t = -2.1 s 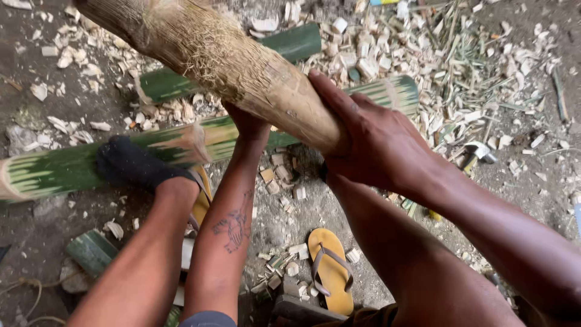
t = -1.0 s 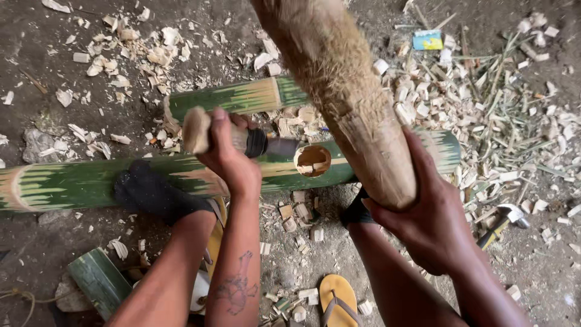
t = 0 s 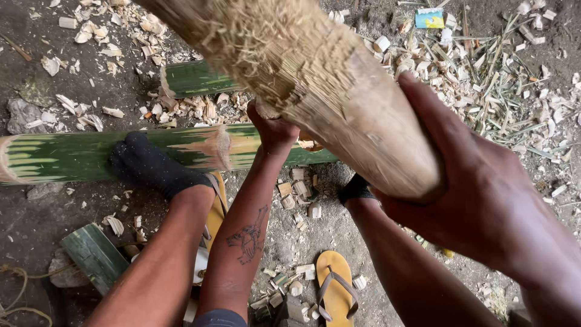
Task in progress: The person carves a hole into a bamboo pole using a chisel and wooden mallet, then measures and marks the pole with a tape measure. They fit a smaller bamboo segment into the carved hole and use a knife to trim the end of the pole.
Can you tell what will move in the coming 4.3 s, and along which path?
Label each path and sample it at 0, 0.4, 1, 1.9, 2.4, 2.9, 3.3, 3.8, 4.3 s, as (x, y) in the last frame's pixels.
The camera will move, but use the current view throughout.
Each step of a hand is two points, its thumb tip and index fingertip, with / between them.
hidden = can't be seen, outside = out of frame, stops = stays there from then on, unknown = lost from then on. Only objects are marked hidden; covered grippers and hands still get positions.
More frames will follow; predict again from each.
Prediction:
wooden log mallet: (318, 91) (325, 99) (382, 95) (333, 100) (344, 92) (413, 128) (425, 138) (457, 149) (450, 136)
wooden-handled chisel: (270, 111) (267, 108) (261, 103) (279, 97) (293, 92) (246, 122) (274, 96) (349, 80) (338, 70)
left hand: (295, 101)/(287, 94) (305, 103)/(295, 97) (257, 81)/(259, 84) (310, 89)/(303, 79) (320, 93)/(310, 82) (245, 94)/(242, 84) (298, 73)/(285, 60) (375, 93)/(363, 78) (365, 76)/(354, 64)
right hand: (371, 196)/(396, 86) (349, 196)/(371, 70) (397, 199)/(444, 100) (358, 189)/(380, 85) (348, 185)/(376, 74) (404, 210)/(460, 137) (401, 221)/(470, 151) (409, 216)/(509, 145) (402, 198)/(498, 122)

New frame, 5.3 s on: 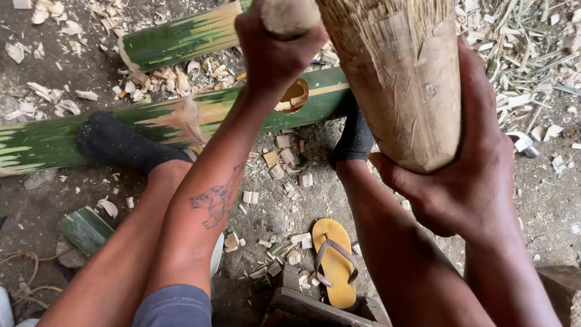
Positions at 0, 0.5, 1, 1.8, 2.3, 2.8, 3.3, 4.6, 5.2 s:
wooden log mallet: (404, 77) (387, 78) (346, 59) (399, 74) (353, 86) (331, 74) (360, 95) (479, 203) (490, 203)
wooden-handled chisel: (289, 20) (309, 38) (284, 51) (253, 68) (254, 69) (256, 70) (252, 92) (529, 227) (515, 240)
left hand: (317, 21)/(303, 5) (331, 33)/(311, 11) (313, 28)/(308, 13) (270, 54)/(246, 44) (285, 55)/(266, 50) (286, 59)/(267, 53) (275, 60)/(272, 62) (498, 205)/(481, 185) (461, 207)/(448, 199)
right hand: (379, 160)/(464, 54) (372, 153)/(446, 48) (367, 143)/(404, 34) (378, 153)/(457, 39) (357, 173)/(424, 48) (328, 156)/(361, 22) (368, 184)/(415, 104) (465, 234)/(471, 239) (457, 244)/(482, 248)

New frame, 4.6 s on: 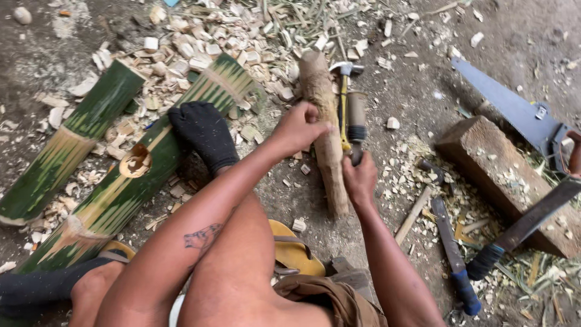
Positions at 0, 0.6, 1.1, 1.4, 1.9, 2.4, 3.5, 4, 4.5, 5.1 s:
wooden log mallet: (324, 132) (333, 126) (346, 124) (322, 151) (322, 151) (327, 140) hidden hidden hidden hidden
wooden-handled chisel: (356, 129) (374, 142) (376, 176) stops
short green bamboo segment: (71, 145) (71, 145) (71, 145) (71, 145) (139, 138) (146, 80) (83, 111) (96, 105) (89, 110) (87, 122)
left hand: (327, 126)/(314, 118) (314, 143)/(306, 142) (280, 120)/(281, 122) (199, 130)/(198, 126) (141, 158)/(101, 125) (145, 140)/(49, 88) (87, 200)/(3, 196) (95, 193)/(14, 190) (94, 193)/(8, 186) (94, 202)/(9, 201)
right hand: (343, 159)/(352, 160) (356, 169)/(375, 160) (322, 162)/(352, 139) (224, 150)/(222, 133) (195, 194)/(190, 184) (315, 146)/(347, 125) unknown

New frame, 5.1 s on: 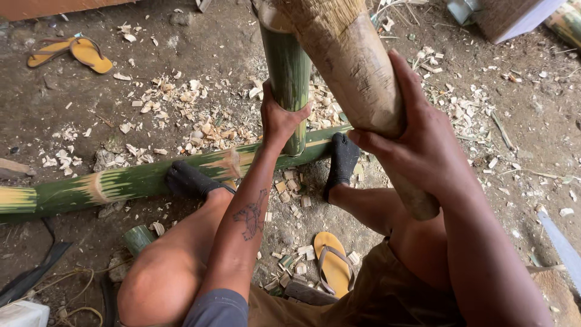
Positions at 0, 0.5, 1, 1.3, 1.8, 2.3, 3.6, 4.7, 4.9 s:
wooden log mallet: (354, 73) (323, 53) (337, 46) (358, 64) (342, 50) (339, 66) (393, 136) (383, 129) (383, 129)
short green bamboo segment: (289, 77) (288, 83) (287, 72) (290, 87) (295, 92) (292, 99) (301, 27) stops
blue pen: hidden hidden hidden hidden hidden hidden hidden (300, 100) (314, 80)
left hand: (311, 105)/(281, 79) (309, 102)/(277, 77) (309, 95)/(283, 72) (313, 75)/(288, 51) (317, 79)/(290, 51) (314, 87)/(293, 65) (333, 136)/(333, 138) (339, 149)/(337, 152) (344, 151)/(339, 147)
right hand: (353, 142)/(393, 56) (355, 141)/(375, 42) (360, 123)/(381, 29) (356, 132)/(404, 35) (362, 124)/(384, 25) (365, 123)/(377, 34) (359, 155)/(385, 159) (304, 95)/(303, 96) (317, 85)/(320, 83)

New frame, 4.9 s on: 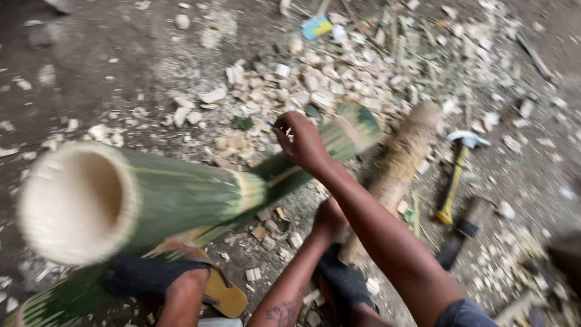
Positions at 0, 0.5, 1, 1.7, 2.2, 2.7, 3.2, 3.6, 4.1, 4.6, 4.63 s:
wooden log mallet: (397, 173) (425, 191) (504, 255) stops
short green bamboo segment: (150, 198) (150, 198) (150, 198) (248, 182) (301, 108) (282, 129) hidden hidden hidden hidden hidden
long green bamboo pole: (182, 243) (182, 243) (182, 243) (172, 241) (184, 217) (215, 194) (300, 112) stops
blue pen: (273, 126) hidden hidden hidden hidden hidden hidden outside hidden hidden hidden
left hand: (350, 206)/(342, 197) (397, 266)/(383, 219) (387, 244)/(389, 221) (214, 269)/(185, 222) (219, 236)/(192, 195) (173, 262)/(149, 212) (56, 283)/(50, 278) outside outside outside outside
right hand: (280, 137)/(284, 131) (395, 230)/(405, 220) (419, 257)/(440, 247) (260, 225)/(280, 174) (282, 178)/(304, 154) (239, 207)/(213, 184) (164, 299)/(168, 289) outside outside outside outside

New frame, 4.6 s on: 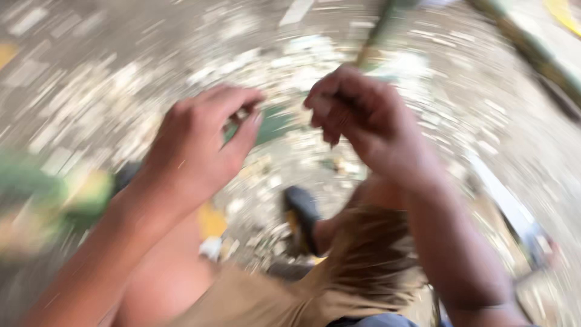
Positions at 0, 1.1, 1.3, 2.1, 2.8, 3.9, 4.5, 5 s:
hand saw with orange handle: (513, 209) (545, 229) (571, 224) (456, 142) (379, 97) hidden hidden hidden
yellow and black tape measure: hidden (550, 221) (560, 217) (377, 150) (384, 161) (266, 106) (247, 116) (178, 138)
left hand: (258, 123)/(261, 102) (450, 154)/(446, 153) (444, 152)/(440, 152) (379, 139)/(378, 134) (396, 176)/(372, 143) (279, 102)/(266, 96) (264, 120)/(249, 121) (209, 122)/(210, 132)
right hand: (318, 109)/(312, 108) (500, 185)/(489, 187) (520, 186)/(518, 190) (514, 153)/(476, 168) (354, 204)/(368, 205) (326, 63)/(323, 68) (255, 91)/(256, 101) (281, 59)/(277, 62)

